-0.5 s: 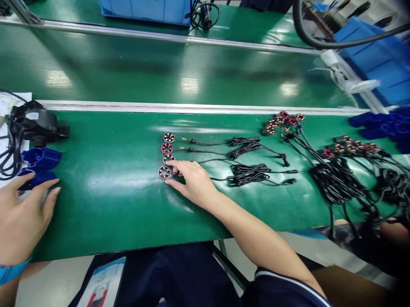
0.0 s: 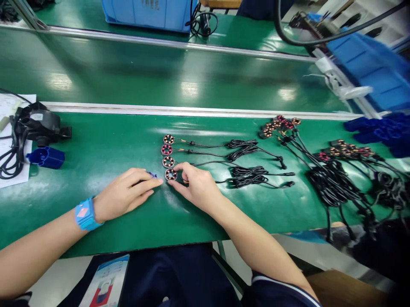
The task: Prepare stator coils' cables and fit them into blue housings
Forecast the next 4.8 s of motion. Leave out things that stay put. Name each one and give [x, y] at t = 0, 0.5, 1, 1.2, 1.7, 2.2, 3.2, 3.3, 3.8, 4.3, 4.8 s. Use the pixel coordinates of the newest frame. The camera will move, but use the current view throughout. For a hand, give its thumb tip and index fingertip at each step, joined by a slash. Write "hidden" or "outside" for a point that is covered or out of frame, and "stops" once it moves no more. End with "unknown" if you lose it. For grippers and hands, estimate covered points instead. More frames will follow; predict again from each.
blue plastic housing: [151, 177] [143, 184] [151, 195] [151, 195] [154, 194] [151, 188] [150, 187] [150, 188] [149, 188] [149, 189] [144, 185]
copper stator coil with cable: [171, 175] [172, 177] [153, 195] [152, 195] [153, 193] [150, 187] [150, 186] [150, 187] [149, 187] [150, 188] [145, 185]
left hand: [148, 191]/[159, 181] [155, 200]/[150, 160] [152, 209]/[160, 184] [154, 210]/[160, 184] [155, 205]/[158, 189] [157, 201]/[151, 188] [157, 192]/[147, 184] [157, 193]/[148, 184] [156, 195]/[146, 186] [153, 198]/[145, 188] [152, 192]/[144, 180]
right hand: [170, 181]/[174, 171] [175, 182]/[175, 171] [158, 203]/[160, 188] [156, 204]/[157, 190] [177, 201]/[171, 190] [175, 185]/[164, 177] [155, 188]/[162, 205] [154, 188]/[165, 205] [155, 192]/[167, 203] [157, 194]/[168, 204] [158, 194]/[153, 187]

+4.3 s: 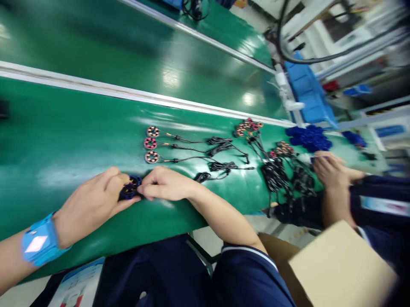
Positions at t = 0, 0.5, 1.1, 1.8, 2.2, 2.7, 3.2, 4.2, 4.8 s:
blue plastic housing: [130, 188] [127, 183] [125, 184] [130, 178] [132, 179] [131, 179] [125, 180] [123, 214] [123, 214]
blue plastic housing: outside outside outside outside outside outside outside outside [113, 163]
copper stator coil with cable: [131, 187] [127, 182] [126, 183] [131, 178] [134, 180] [132, 180] [126, 180] [123, 214] [123, 214]
left hand: [135, 197]/[125, 187] [134, 191]/[123, 178] [132, 192]/[123, 178] [127, 195]/[134, 185] [127, 197]/[142, 183] [127, 194]/[139, 182] [130, 194]/[122, 167] outside [115, 173]/[119, 153]
right hand: [139, 192]/[151, 203] [140, 192]/[134, 185] [141, 188]/[130, 184] [137, 188]/[134, 180] [140, 187]/[138, 181] [138, 189]/[136, 181] [135, 191]/[135, 182] [158, 164]/[160, 154] [152, 163]/[154, 150]

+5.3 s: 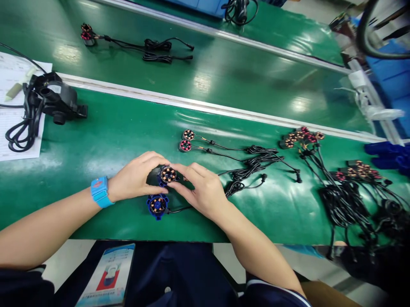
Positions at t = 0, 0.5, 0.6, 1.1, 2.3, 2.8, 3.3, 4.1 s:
blue plastic housing: [163, 176] [169, 178] stops
pair of stator coils with cables: [88, 35] [88, 35] [88, 35] [88, 35] [137, 41] [149, 41] [143, 68] [131, 122]
left hand: [170, 191]/[171, 166] [169, 190]/[170, 170] [169, 188]/[171, 171] [169, 187]/[171, 174] [142, 64]/[137, 50] [154, 57]/[148, 52] unknown
right hand: [170, 184]/[171, 167] [186, 186]/[185, 175] [186, 187]/[183, 178] [172, 190]/[174, 172] [182, 179]/[184, 162] [183, 176]/[184, 157] [179, 168]/[180, 150] [197, 81]/[188, 79]

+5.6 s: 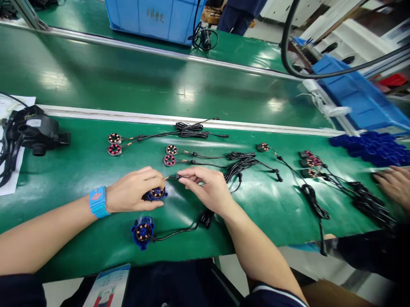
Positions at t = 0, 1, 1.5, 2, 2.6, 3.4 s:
blue plastic housing: [156, 193] [158, 183] [156, 182] [157, 186] [158, 176] [155, 175]
copper stator coil with cable: [156, 192] [158, 183] [155, 181] [158, 187] [159, 177] [155, 174]
left hand: [163, 204]/[163, 191] [163, 188]/[156, 180] [160, 191]/[155, 176] [161, 188]/[158, 180] [157, 191]/[165, 184] [157, 186]/[159, 162]
right hand: [180, 180]/[177, 174] [167, 191]/[163, 186] [167, 191]/[160, 181] [162, 189]/[161, 179] [163, 188]/[169, 175] [200, 175]/[203, 175]

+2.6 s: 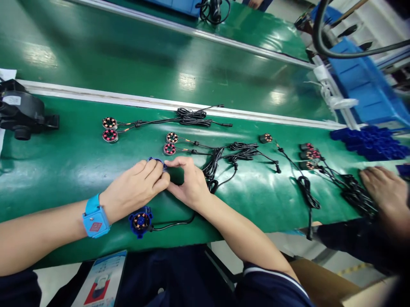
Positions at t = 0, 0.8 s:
left hand: [156, 181]/[164, 174] [155, 176]/[158, 151]
right hand: [163, 178]/[169, 165] [201, 165]/[204, 165]

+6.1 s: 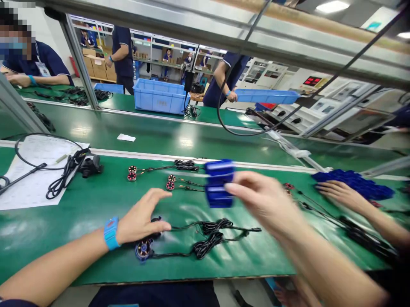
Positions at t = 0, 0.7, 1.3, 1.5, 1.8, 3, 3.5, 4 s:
red stator coil with cable: [170, 185] [170, 185] [170, 185] [170, 185] [170, 185] [172, 188] [165, 193] [164, 198]
blue plastic housing: [219, 195] [154, 198] [135, 194] [134, 192] stops
blue plastic housing: [219, 171] [165, 179] [173, 181] [164, 186] [154, 202] [161, 198] stops
left hand: [172, 229]/[173, 196] [154, 207]/[151, 188] [140, 200]/[141, 180] [148, 203]/[148, 178] [150, 209]/[152, 183] [167, 210]/[163, 192] [164, 209]/[163, 193] [163, 209]/[164, 191]
right hand: [226, 183]/[225, 184] [167, 189]/[168, 190] [176, 188]/[175, 169] [164, 198]/[168, 179] [161, 208]/[156, 197] [174, 196]/[174, 186] [169, 200]/[167, 189] [173, 205]/[172, 192]

